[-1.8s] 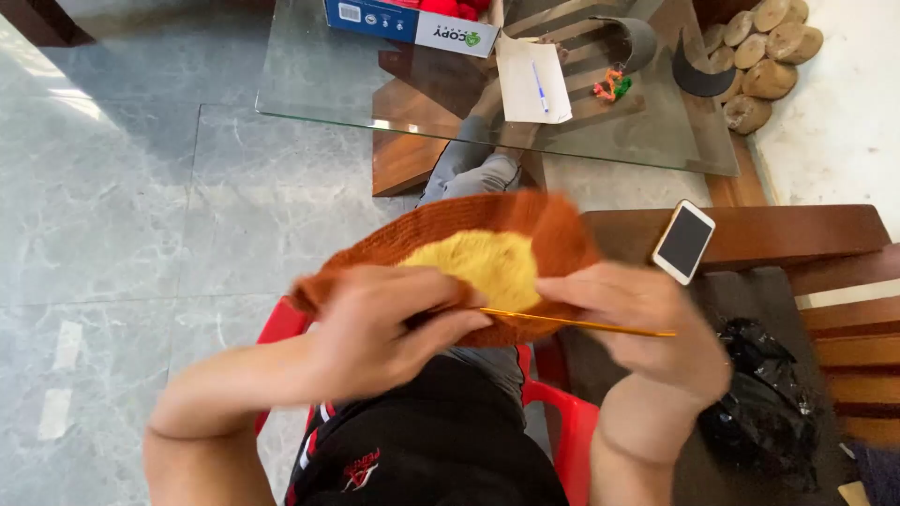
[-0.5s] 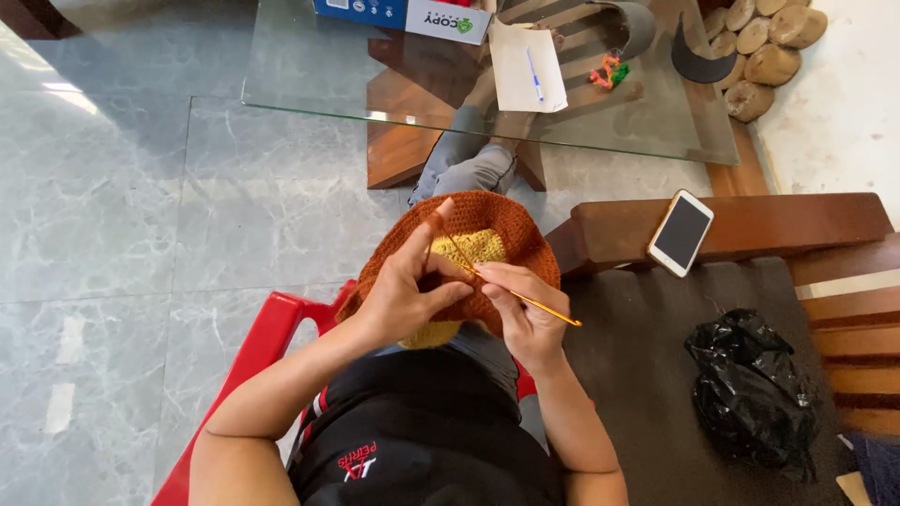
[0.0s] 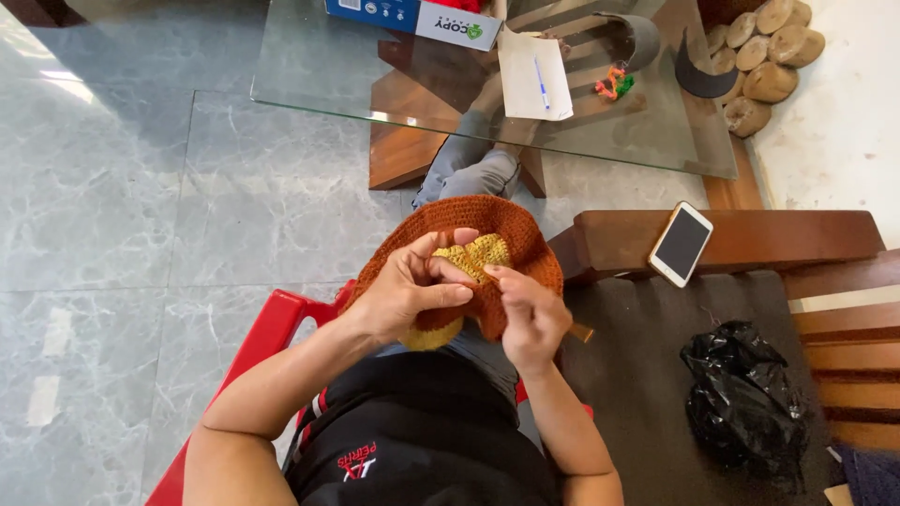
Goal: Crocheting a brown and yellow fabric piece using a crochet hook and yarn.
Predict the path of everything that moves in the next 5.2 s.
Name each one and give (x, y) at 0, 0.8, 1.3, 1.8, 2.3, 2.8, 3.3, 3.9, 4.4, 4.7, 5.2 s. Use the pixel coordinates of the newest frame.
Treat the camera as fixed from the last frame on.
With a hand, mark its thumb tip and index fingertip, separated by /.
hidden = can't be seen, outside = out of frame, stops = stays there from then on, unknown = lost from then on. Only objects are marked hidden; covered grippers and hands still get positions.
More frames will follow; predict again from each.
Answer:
orange-gold crochet hook: (532, 298) (482, 323) (545, 315) (546, 309) (502, 335) (542, 331) (550, 317) (494, 327) (548, 338) (546, 333) (515, 320)
left hand: (472, 297)/(470, 232) (468, 300)/(463, 232) (466, 299)/(465, 261) (445, 254)/(439, 267) (480, 313)/(473, 245) (458, 297)/(462, 258) (475, 307)/(452, 205) (480, 315)/(437, 211) (456, 321)/(465, 219) (455, 328)/(480, 242) (471, 315)/(470, 224)
right hand: (505, 287)/(498, 282) (474, 313)/(465, 309) (522, 304)/(510, 301) (533, 305)/(520, 301) (485, 306)/(485, 306) (525, 319)/(516, 312) (546, 311)/(533, 311) (488, 318)/(474, 312) (543, 343)/(531, 333) (554, 338)/(538, 329) (503, 316)/(505, 307)

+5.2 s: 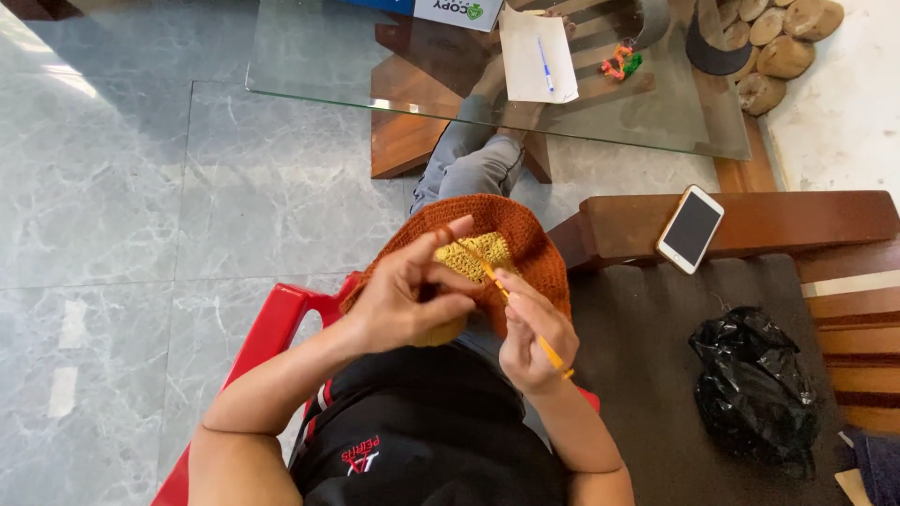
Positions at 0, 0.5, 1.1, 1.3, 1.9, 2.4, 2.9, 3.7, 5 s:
orange-gold crochet hook: (519, 312) (541, 285) (490, 343) (487, 323) (520, 331) (521, 332) (522, 303) (532, 331) (520, 316)
left hand: (474, 307)/(472, 214) (461, 303)/(474, 234) (462, 285)/(460, 226) (474, 308)/(473, 230) (481, 312)/(474, 230) (463, 307)/(478, 244) (477, 320)/(492, 275) (484, 326)/(449, 206) (477, 319)/(486, 221)
right hand: (506, 308)/(508, 299) (557, 286)/(541, 285) (472, 327)/(474, 322) (479, 316)/(474, 316) (507, 324)/(515, 320) (511, 328)/(513, 332) (516, 301)/(511, 299) (518, 317)/(499, 306) (508, 304)/(502, 314)

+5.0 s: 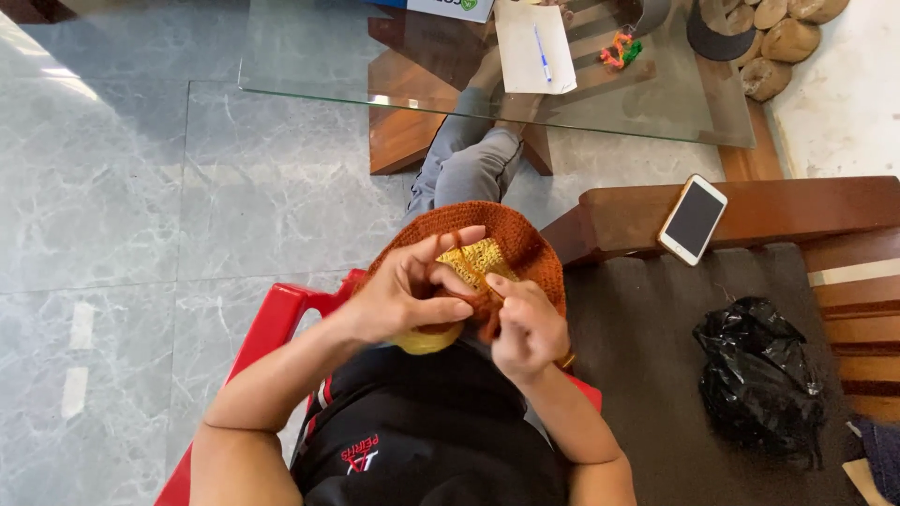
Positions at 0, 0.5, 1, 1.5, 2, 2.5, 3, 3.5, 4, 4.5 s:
orange-gold crochet hook: (517, 312) (535, 284) (478, 314) (536, 309) (537, 281) (483, 306) (544, 315) (501, 309) (541, 301) (523, 284)
left hand: (474, 316)/(482, 216) (457, 309)/(475, 237) (473, 296)/(461, 217) (467, 313)/(478, 250) (419, 286)/(456, 198) (475, 302)/(428, 193) (458, 295)/(451, 204) (467, 307)/(468, 208) (468, 302)/(468, 222) (464, 302)/(473, 219)
right hand: (506, 300)/(499, 310) (534, 281)/(532, 287) (465, 312)/(472, 310) (533, 312)/(531, 307) (548, 279)/(544, 278) (478, 310)/(477, 309) (547, 315)/(549, 316) (495, 315)/(494, 314) (543, 295)/(542, 298) (517, 277)/(516, 286)

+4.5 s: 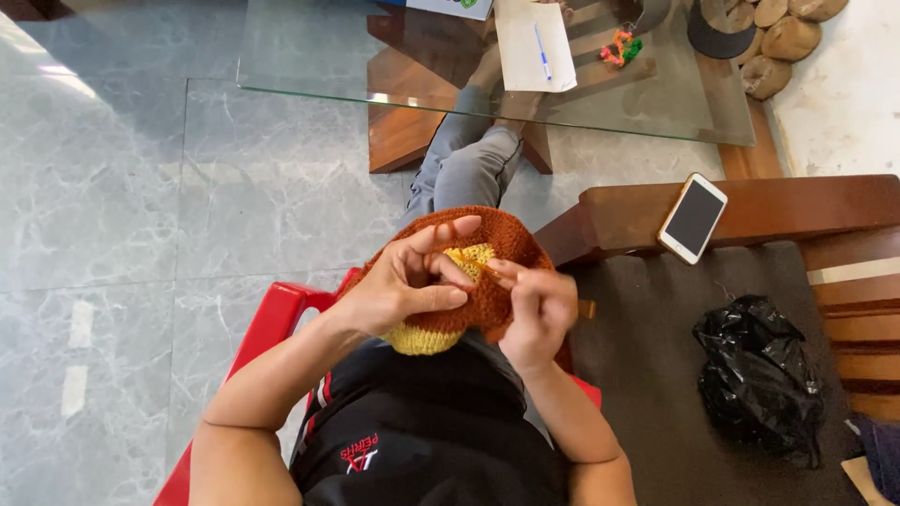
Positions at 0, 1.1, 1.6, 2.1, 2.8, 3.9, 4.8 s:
orange-gold crochet hook: (523, 284) (479, 306) (516, 299) (541, 279) (483, 310) (495, 309) (537, 284)
left hand: (464, 302)/(472, 218) (462, 291)/(463, 232) (478, 310)/(479, 269) (433, 253)/(422, 289) (478, 301)/(429, 184) (473, 315)/(461, 195) (445, 259)/(426, 179)
right hand: (517, 276)/(515, 285) (480, 317)/(475, 316) (518, 298)/(518, 296) (553, 276)/(548, 276) (481, 311)/(479, 313) (489, 316)/(489, 320) (538, 280)/(542, 284)

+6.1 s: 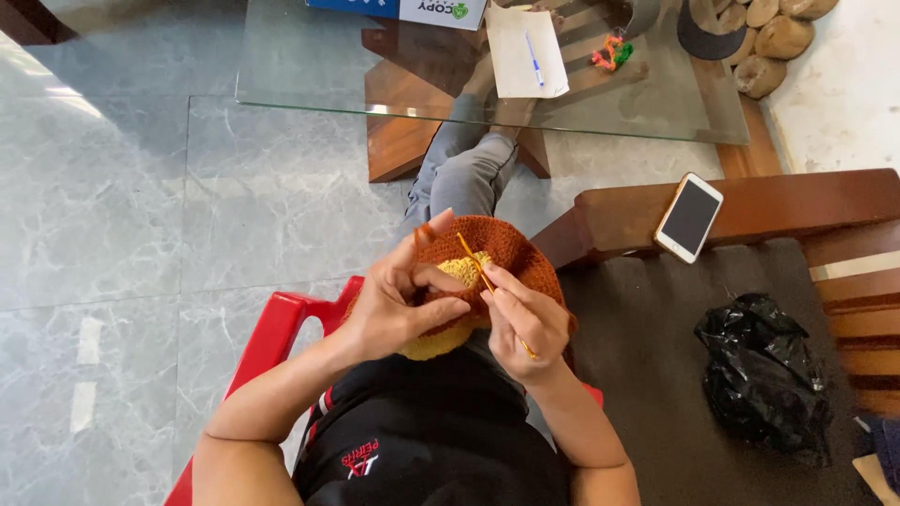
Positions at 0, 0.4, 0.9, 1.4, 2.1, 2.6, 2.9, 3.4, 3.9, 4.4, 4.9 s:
orange-gold crochet hook: (498, 297) (520, 278) (529, 296) (471, 305) (515, 325) (528, 281) (531, 278) (483, 312) (541, 316) (475, 305) (539, 317)
left hand: (470, 311)/(447, 210) (458, 299)/(457, 226) (454, 290)/(453, 233) (457, 296)/(453, 221) (440, 281)/(446, 242) (448, 290)/(454, 280) (400, 246)/(387, 284) (474, 307)/(424, 205) (448, 291)/(453, 232) (468, 304)/(445, 215) (433, 306)/(453, 261)
right hand: (481, 292)/(489, 294) (530, 272)/(528, 278) (519, 289)/(513, 302) (477, 308)/(468, 311) (515, 329)/(520, 327) (534, 278)/(539, 278) (542, 274)/(546, 274) (471, 312)/(475, 315) (543, 309)/(549, 316) (476, 316)/(470, 314) (542, 319)/(544, 318)

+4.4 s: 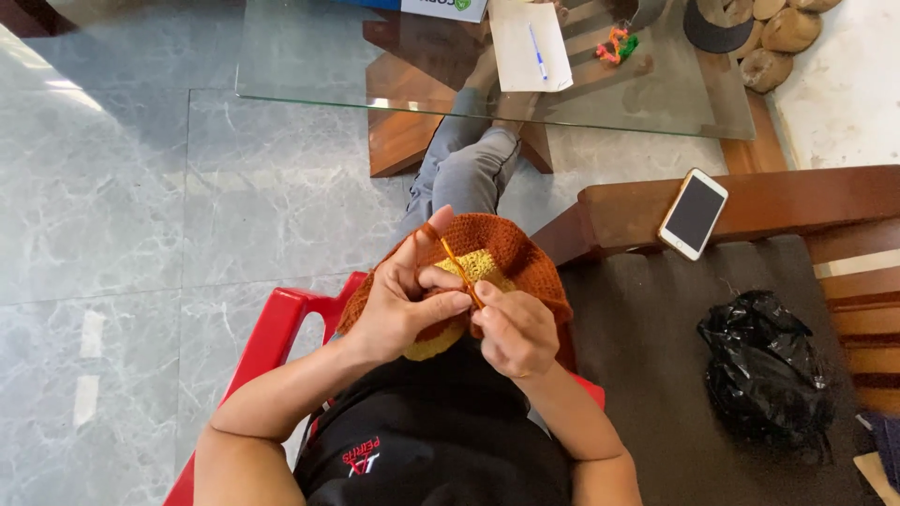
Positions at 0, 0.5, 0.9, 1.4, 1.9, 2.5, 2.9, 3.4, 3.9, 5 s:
brown and yellow crocheted hat: (461, 281) (456, 281) (448, 281) (444, 291) (455, 281) (453, 283) (455, 283) (464, 278) (452, 280) (449, 280)
orange-gold crochet hook: (478, 302) (543, 314) (521, 290) (527, 272) (523, 292) (537, 279) (539, 292) (471, 302) (535, 305) (526, 302)
left hand: (471, 301)/(448, 211) (435, 303)/(456, 258) (471, 312)/(472, 233) (426, 257)/(403, 268) (467, 293)/(453, 206) (451, 294)/(462, 246) (450, 295)/(458, 253) (456, 283)/(449, 220) (456, 300)/(458, 267) (477, 298)/(454, 210)
right hand: (479, 313)/(473, 311) (546, 316)/(548, 315) (523, 286)/(524, 287) (535, 267)/(535, 270) (513, 286)/(512, 293) (547, 275)/(540, 275) (543, 292)/(534, 290) (466, 306)/(463, 308) (539, 304)/(538, 303) (526, 295)/(513, 294)

